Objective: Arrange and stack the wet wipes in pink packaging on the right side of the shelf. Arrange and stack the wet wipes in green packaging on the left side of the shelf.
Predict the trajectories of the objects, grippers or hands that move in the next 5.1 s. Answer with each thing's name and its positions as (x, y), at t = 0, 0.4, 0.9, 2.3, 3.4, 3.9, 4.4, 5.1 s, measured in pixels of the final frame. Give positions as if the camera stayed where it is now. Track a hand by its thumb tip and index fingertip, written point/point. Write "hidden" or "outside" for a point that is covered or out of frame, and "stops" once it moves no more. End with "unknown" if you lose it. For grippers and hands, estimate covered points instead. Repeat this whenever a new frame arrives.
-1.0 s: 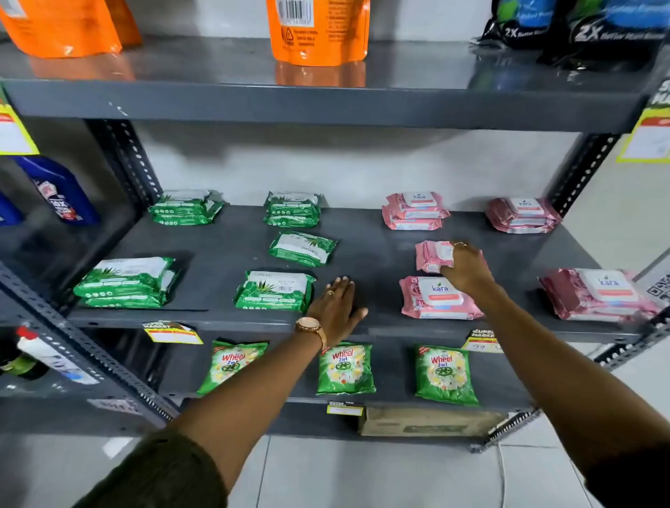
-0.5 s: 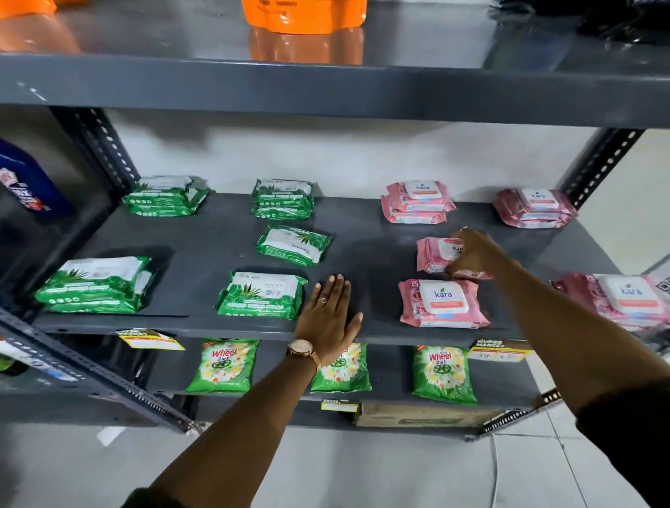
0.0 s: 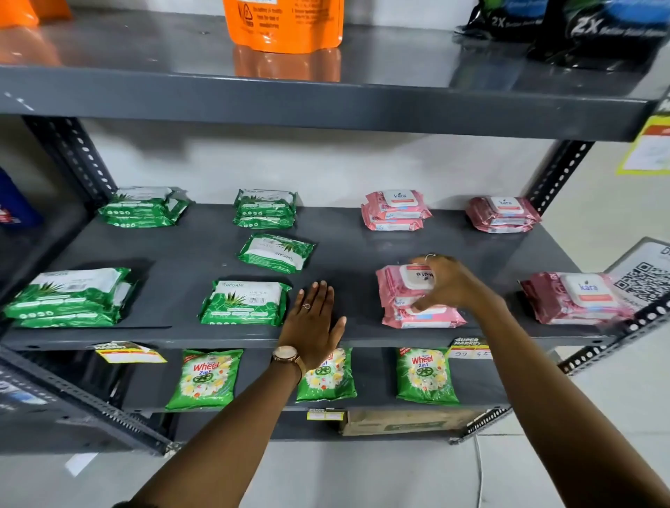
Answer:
green wet wipes pack: (276, 252) (276, 252) (276, 252) (278, 250) (248, 296) (247, 298) (249, 304) (242, 295)
left hand: (342, 316)/(328, 287) (343, 317)/(328, 290) (344, 318)/(328, 287) (294, 268)/(297, 233) (249, 322)/(270, 271) (268, 277)/(233, 236) (233, 327)/(223, 298) (253, 310)/(254, 269)
right hand: (414, 312)/(415, 267) (414, 291)/(443, 278) (454, 283)/(409, 264) (309, 314)/(328, 289) stops

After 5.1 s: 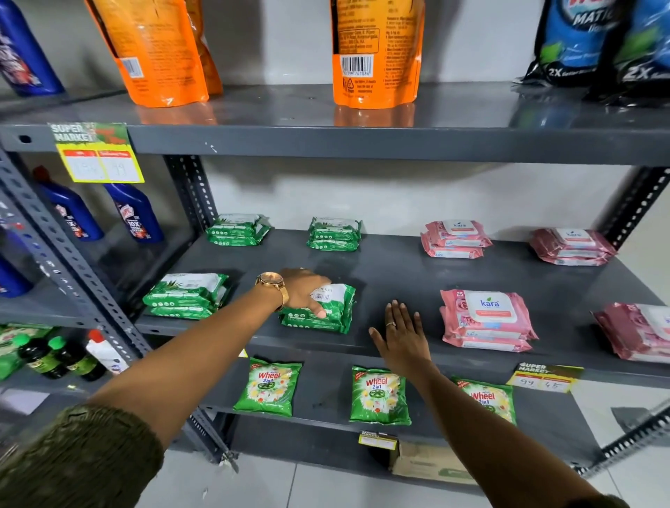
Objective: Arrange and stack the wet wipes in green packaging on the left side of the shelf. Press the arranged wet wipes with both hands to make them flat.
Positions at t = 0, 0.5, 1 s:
left hand: (326, 314)/(327, 281) (333, 306)/(332, 275) (338, 303)/(320, 275)
right hand: (373, 328)/(391, 303) (439, 283)/(458, 261) (468, 304)/(486, 284)

